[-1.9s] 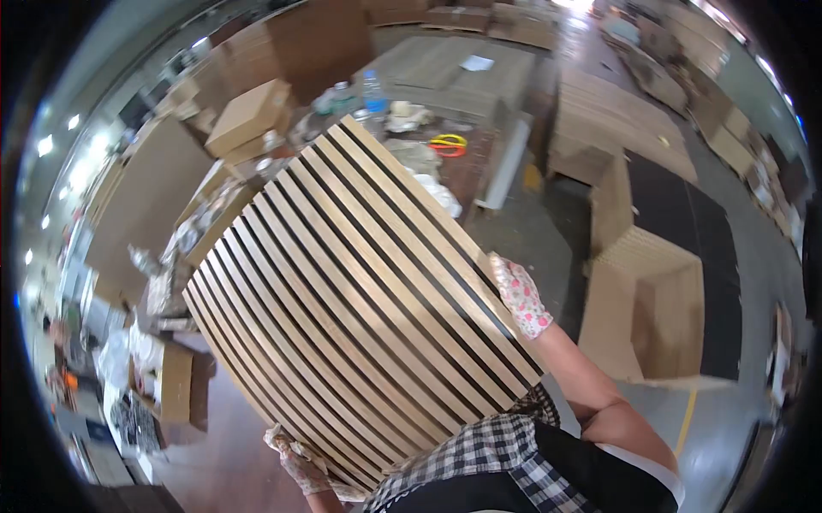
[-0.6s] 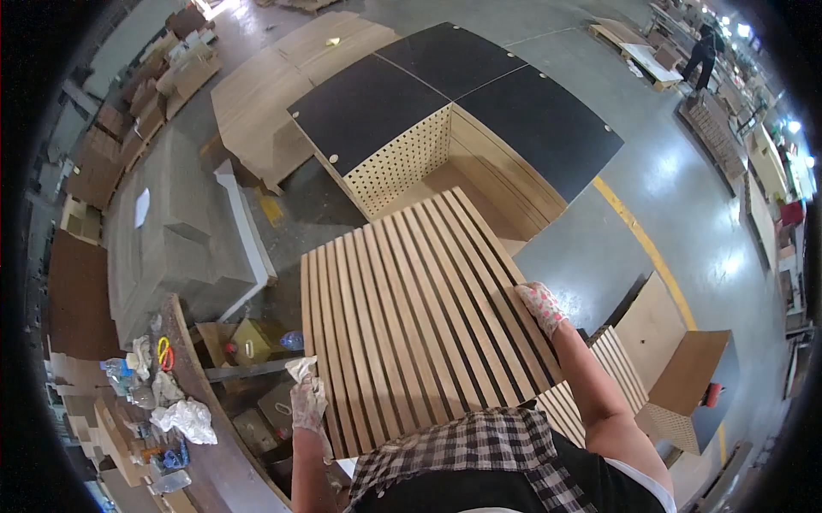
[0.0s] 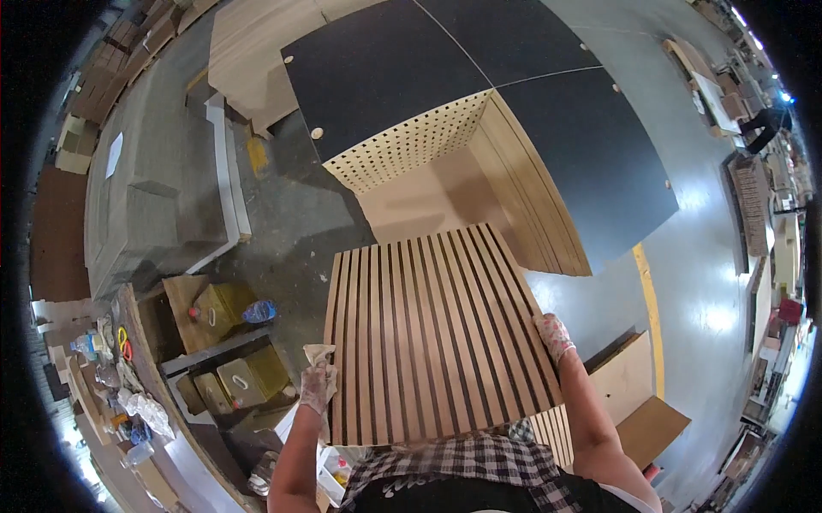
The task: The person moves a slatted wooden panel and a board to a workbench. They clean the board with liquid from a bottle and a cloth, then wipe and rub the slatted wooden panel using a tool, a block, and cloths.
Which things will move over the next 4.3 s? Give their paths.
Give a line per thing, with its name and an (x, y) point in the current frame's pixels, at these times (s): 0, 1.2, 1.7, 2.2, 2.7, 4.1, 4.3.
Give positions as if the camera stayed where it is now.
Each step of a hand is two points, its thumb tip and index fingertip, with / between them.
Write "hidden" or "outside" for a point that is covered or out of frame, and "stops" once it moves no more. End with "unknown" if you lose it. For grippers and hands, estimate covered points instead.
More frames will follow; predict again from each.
slatted wooden panel: (437, 336) (456, 237) (456, 231) (461, 236) (455, 229) (456, 234) (446, 236)
stained beige cloth: (319, 363) (400, 320) (397, 316) (396, 321) (405, 321) (437, 341) (447, 344)
left hand: (325, 369)/(325, 365) (397, 306)/(398, 305) (396, 300)/(395, 301) (394, 307)/(391, 309) (401, 312)/(402, 307) (431, 330)/(434, 332) (426, 342)/(430, 339)
right hand: (536, 318)/(539, 323) (532, 251)/(534, 244) (526, 255)/(531, 245) (532, 298)/(523, 304) (528, 300)/(521, 306) (497, 316)/(493, 316) (486, 317)/(484, 318)

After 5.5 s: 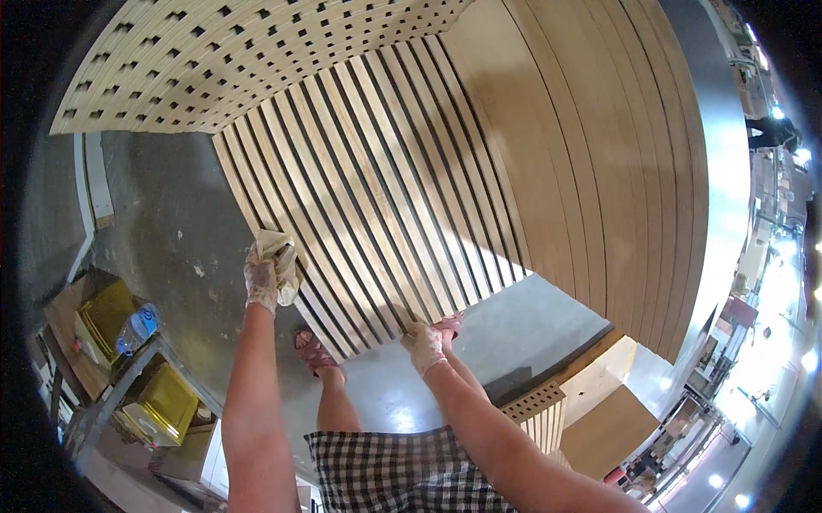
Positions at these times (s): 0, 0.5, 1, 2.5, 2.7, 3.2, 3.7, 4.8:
slatted wooden panel: (372, 199) (391, 198) (427, 191) stops
slatted wooden panel: (545, 431) (545, 431) (545, 431) (545, 431) (545, 431) (545, 431) (545, 431) (498, 440)
stained beige cloth: (279, 262) (302, 262) (311, 453) hidden hidden hidden hidden hidden
left hand: (273, 258)/(274, 235) (284, 259)/(284, 241) (307, 446)/(306, 432) outside outside outside (572, 435)/(567, 429) (570, 384)/(561, 367)
right hand: (416, 321)/(416, 316) (433, 326)/(428, 320) (487, 416)/(484, 405) unknown

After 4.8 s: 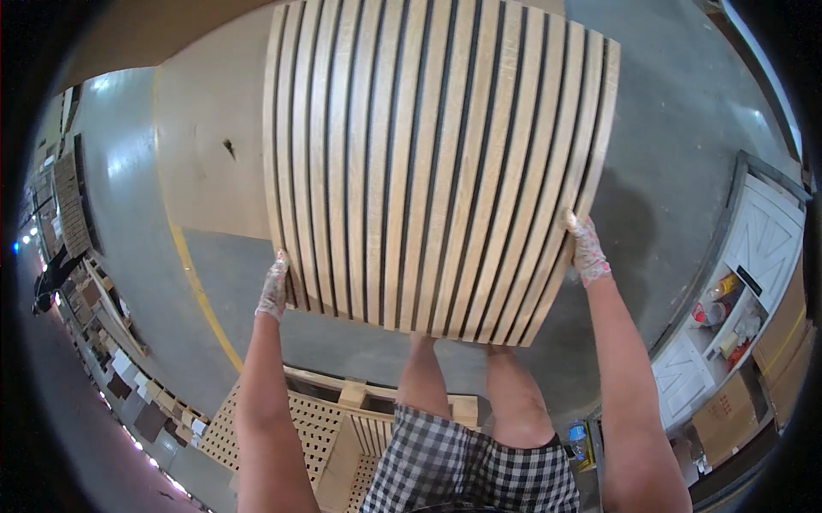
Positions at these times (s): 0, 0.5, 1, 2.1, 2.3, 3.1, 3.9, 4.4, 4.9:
slatted wooden panel: (430, 167) (427, 178) (445, 175) (457, 197) (458, 202) (493, 247) (579, 470) outside (690, 508)
left hand: (275, 249)/(292, 251) (282, 250)/(296, 242) (286, 255)/(294, 249) (279, 273)/(289, 269) (270, 269)/(282, 264) (275, 298)/(307, 285) unknown
right hand: (563, 213)/(561, 200) (573, 210)/(568, 204) (575, 220)/(584, 220) (566, 264)/(560, 256) (559, 265)/(554, 256) (623, 200)/(613, 199) (629, 453)/(630, 436) outside outside/(638, 510)

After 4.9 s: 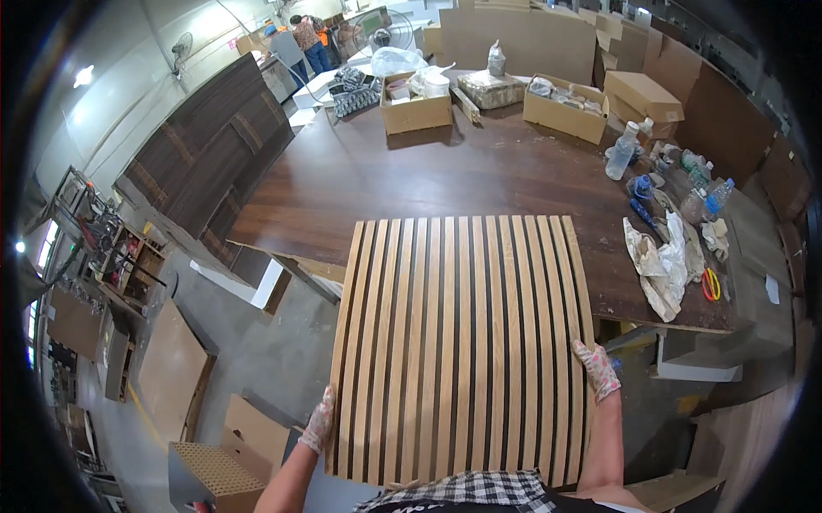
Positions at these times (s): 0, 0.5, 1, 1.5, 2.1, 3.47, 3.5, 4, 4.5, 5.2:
slatted wooden panel: (462, 346) (482, 309) (485, 261) (490, 253) (510, 218) hidden hidden hidden (540, 203) (540, 203)
black board: (337, 491) (337, 491) (337, 491) (337, 491) (337, 491) (352, 477) (351, 478) (350, 486) (367, 485) (394, 361)
left hand: (330, 389)/(352, 389) (349, 335)/(371, 344) (368, 296)/(383, 306) (379, 336)/(383, 336) (372, 395)/(384, 388) outside outside outside outside (269, 457)/(285, 442)
right hand: (576, 342)/(577, 342) (592, 391)/(590, 397) (610, 306)/(619, 322) (591, 241)/(600, 235) (499, 257)/(492, 241) (362, 441)/(376, 440) (362, 442)/(376, 442) (336, 438)/(358, 425) (381, 451)/(401, 429) (516, 405)/(548, 392)

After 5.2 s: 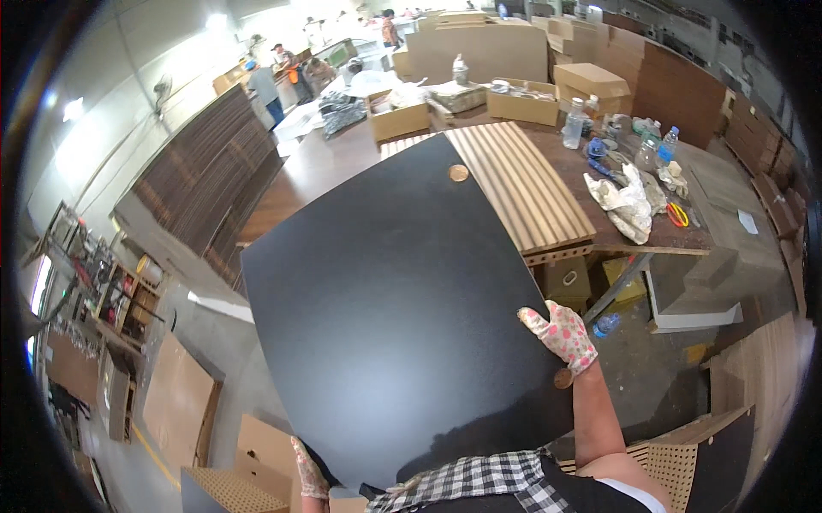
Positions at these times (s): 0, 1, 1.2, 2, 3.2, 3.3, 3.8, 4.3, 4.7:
black board: (405, 321) (474, 251) (474, 241) (473, 206) (471, 188) stops
stained beige cloth: (616, 205) (616, 205) (616, 205) (616, 205) (515, 183) (494, 229) (513, 209) (624, 228) (529, 236)
left hand: (293, 439)/(307, 425) (371, 336)/(378, 335) (369, 327)/(369, 326) (373, 284)/(370, 282) (441, 179)/(435, 167) (447, 186)/(440, 172) (447, 189)/(441, 175) unknown
right hand: (521, 313)/(547, 309) (611, 288)/(619, 312) (612, 281)/(621, 299) (572, 204)/(572, 203) (518, 195)/(512, 178) (485, 233)/(484, 211) (521, 207)/(524, 199) (621, 234)/(627, 230) (531, 241)/(541, 230)

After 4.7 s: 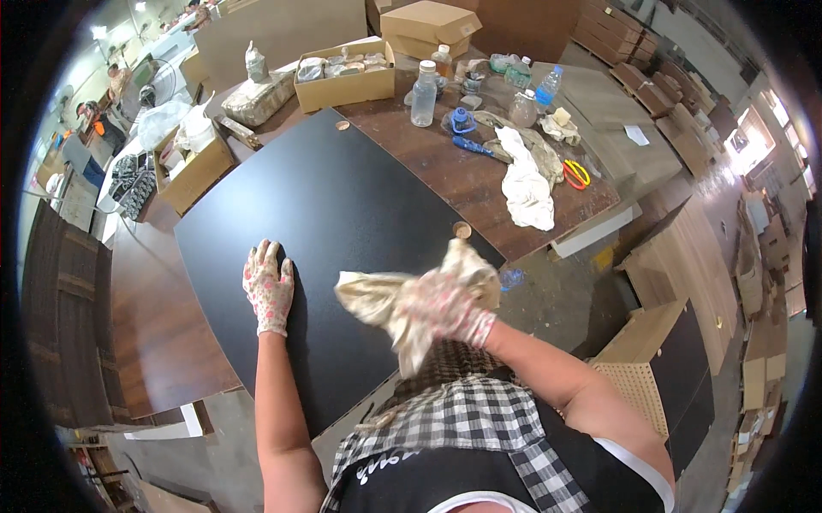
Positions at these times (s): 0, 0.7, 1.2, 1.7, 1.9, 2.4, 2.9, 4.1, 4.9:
stained beige cloth: (417, 301) (478, 160) (504, 210) (529, 157) (486, 151) (453, 208) (402, 249) (219, 226) (349, 118)
clear bottle with white cap: (424, 95) (424, 95) (424, 95) (448, 136) (436, 169) (396, 232) (200, 264) (204, 329) (209, 316)
left hand: (283, 261)/(271, 244) (487, 155)/(466, 144) (426, 121)/(388, 103) (452, 158)/(433, 123) (437, 194)/(419, 157) (399, 243)/(393, 211) (242, 265)/(197, 265) (233, 310)/(197, 325) (238, 305)/(205, 314)
right hand: (421, 300)/(426, 273) (471, 152)/(465, 140) (499, 197)/(489, 192) (527, 128)/(515, 128) (485, 134)/(471, 129) (446, 177)/(427, 177) (392, 264)/(382, 248) (196, 270)/(195, 265) (321, 120)/(328, 108)

